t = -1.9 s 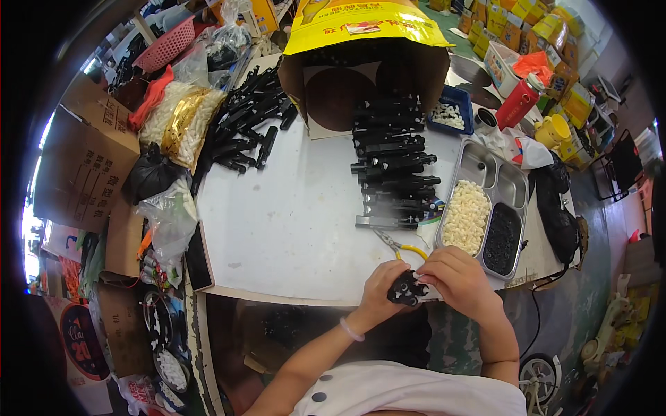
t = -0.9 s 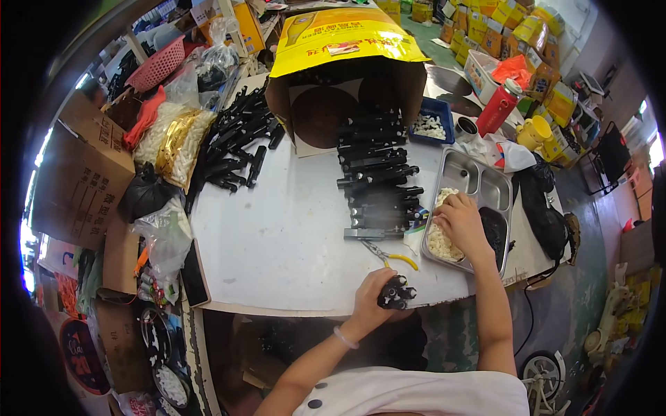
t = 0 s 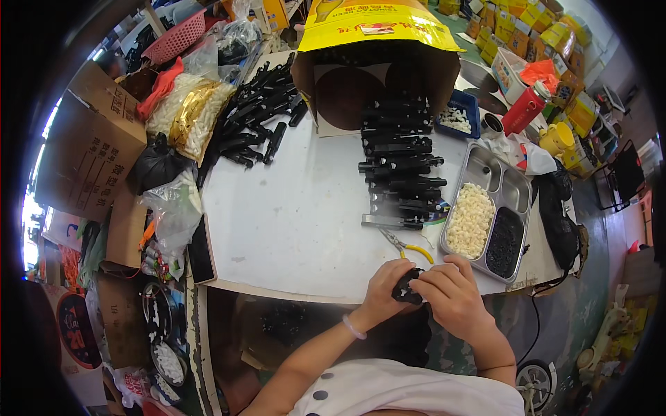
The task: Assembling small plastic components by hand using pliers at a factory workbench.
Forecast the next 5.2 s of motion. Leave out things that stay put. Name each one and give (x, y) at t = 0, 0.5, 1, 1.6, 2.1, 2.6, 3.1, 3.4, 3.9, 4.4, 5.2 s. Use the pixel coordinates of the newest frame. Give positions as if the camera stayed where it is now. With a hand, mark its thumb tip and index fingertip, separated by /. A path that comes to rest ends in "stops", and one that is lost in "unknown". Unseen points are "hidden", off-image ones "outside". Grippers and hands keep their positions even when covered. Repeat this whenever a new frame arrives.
bundle of black plastic parts: (408, 287) (408, 287) (404, 288) (400, 290) (407, 285) (407, 285) (407, 285) (409, 285) (406, 285) (416, 208) (417, 112)
right hand: (426, 294)/(418, 283) (421, 292)/(421, 282) (429, 295)/(426, 287) (415, 301)/(417, 292) (471, 236)/(478, 232) (462, 259)/(461, 255) (416, 303)/(418, 297) (421, 300)/(422, 295) (424, 315)/(425, 309) unknown

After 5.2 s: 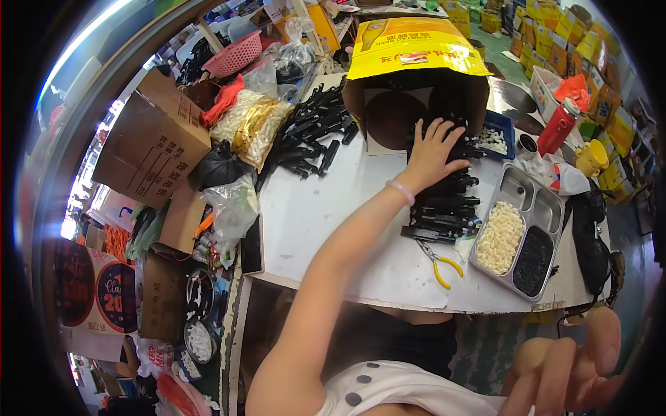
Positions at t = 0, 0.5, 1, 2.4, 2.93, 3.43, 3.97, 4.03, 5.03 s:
bundle of black plastic parts: hidden hidden (347, 128) (358, 190) (340, 200) (320, 183) (304, 174) (306, 174) (320, 197)
left hand: (461, 164)/(457, 130) (360, 136)/(353, 118) (360, 141)/(359, 138) (352, 191)/(358, 180) (349, 204)/(334, 179) (321, 188)/(324, 176) (301, 181)/(309, 166) (300, 182)/(308, 168) (324, 207)/(325, 187)

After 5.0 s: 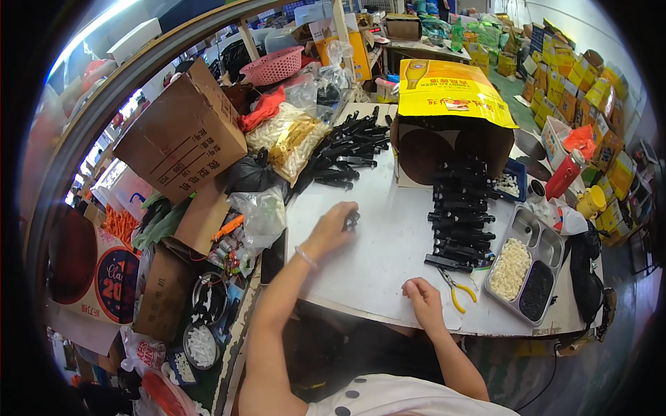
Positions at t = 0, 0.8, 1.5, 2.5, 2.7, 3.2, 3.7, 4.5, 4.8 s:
bundle of black plastic parts: (351, 219) (370, 277) (436, 315) (450, 320) (451, 318) (449, 319) (448, 318) (442, 318) (437, 319)
left hand: (353, 229)/(358, 210) (381, 284)/(385, 270) (444, 316)/(442, 295) (456, 328)/(454, 299) (457, 326)/(454, 297) (457, 329)/(453, 298) (458, 329)/(453, 298) (453, 324)/(449, 298) (446, 319)/(445, 298)
right hand: (406, 286)/(402, 287) (374, 309)/(396, 267) (527, 307)/(530, 305) (472, 300)/(472, 294) (473, 303)/(471, 296) (478, 311)/(464, 303) (481, 305)/(467, 304) (532, 287)/(532, 279) (530, 306)/(533, 302)

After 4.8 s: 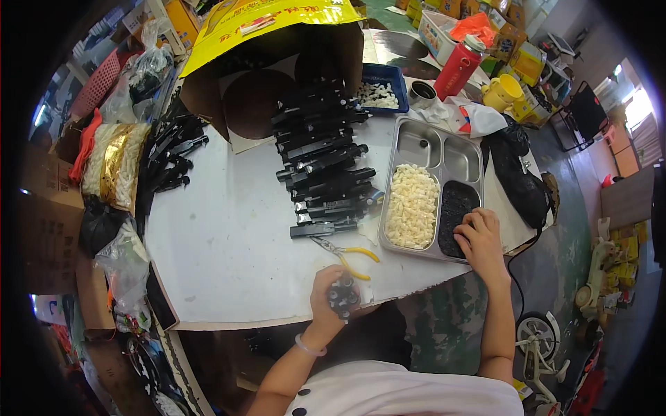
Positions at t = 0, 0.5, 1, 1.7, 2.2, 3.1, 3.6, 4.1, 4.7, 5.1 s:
bundle of black plastic parts: (342, 297) (351, 294) (356, 293) (351, 293) (344, 295) (353, 291) (355, 290) (360, 291) stops
left hand: (356, 289)/(339, 272) (369, 295)/(346, 271) (373, 295)/(349, 269) (366, 292)/(345, 268) (357, 289)/(339, 273) (369, 292)/(347, 268) (371, 292)/(349, 266) (371, 292)/(353, 269) stops
right hand: (459, 237)/(461, 232) (455, 231)/(459, 227) (378, 296)/(369, 289) (466, 232)/(467, 224) (451, 234)/(452, 228) (435, 243)/(438, 237) (358, 294)/(348, 288) (360, 301)/(356, 292) (365, 304)/(358, 294) (383, 306)/(378, 298)

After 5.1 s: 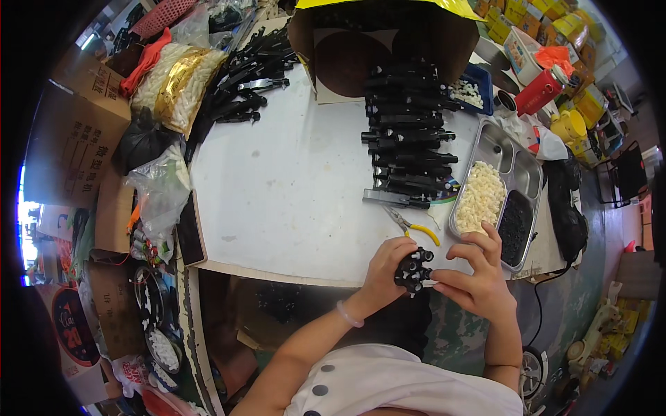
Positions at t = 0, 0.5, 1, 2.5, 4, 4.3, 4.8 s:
bundle of black plastic parts: (414, 270) (413, 269) (412, 268) (411, 267) (397, 268) (407, 268) (411, 266)
right hand: (437, 288)/(437, 278) (433, 289)/(431, 280) (431, 289)/(434, 277) (435, 287)/(436, 275) (507, 242)/(512, 238) (468, 265)/(474, 260) (425, 286)/(425, 280)

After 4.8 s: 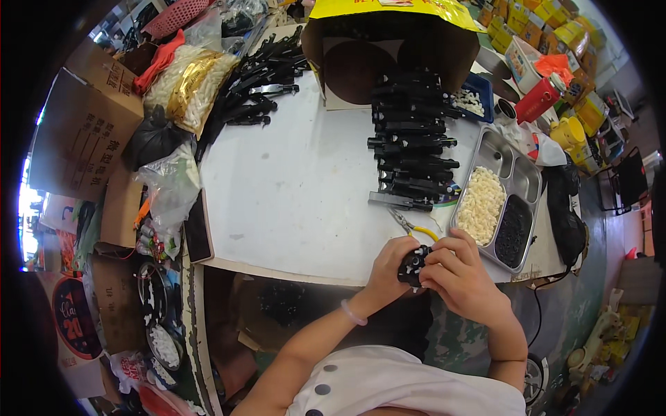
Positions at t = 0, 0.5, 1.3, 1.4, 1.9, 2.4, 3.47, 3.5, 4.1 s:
right hand: (428, 284)/(428, 278) (426, 284)/(426, 276) (440, 278)/(424, 281) (442, 277)/(424, 281) (491, 231)/(492, 223) (468, 222)/(475, 217) (421, 286)/(428, 278) (420, 287)/(427, 279) (416, 285)/(421, 277)

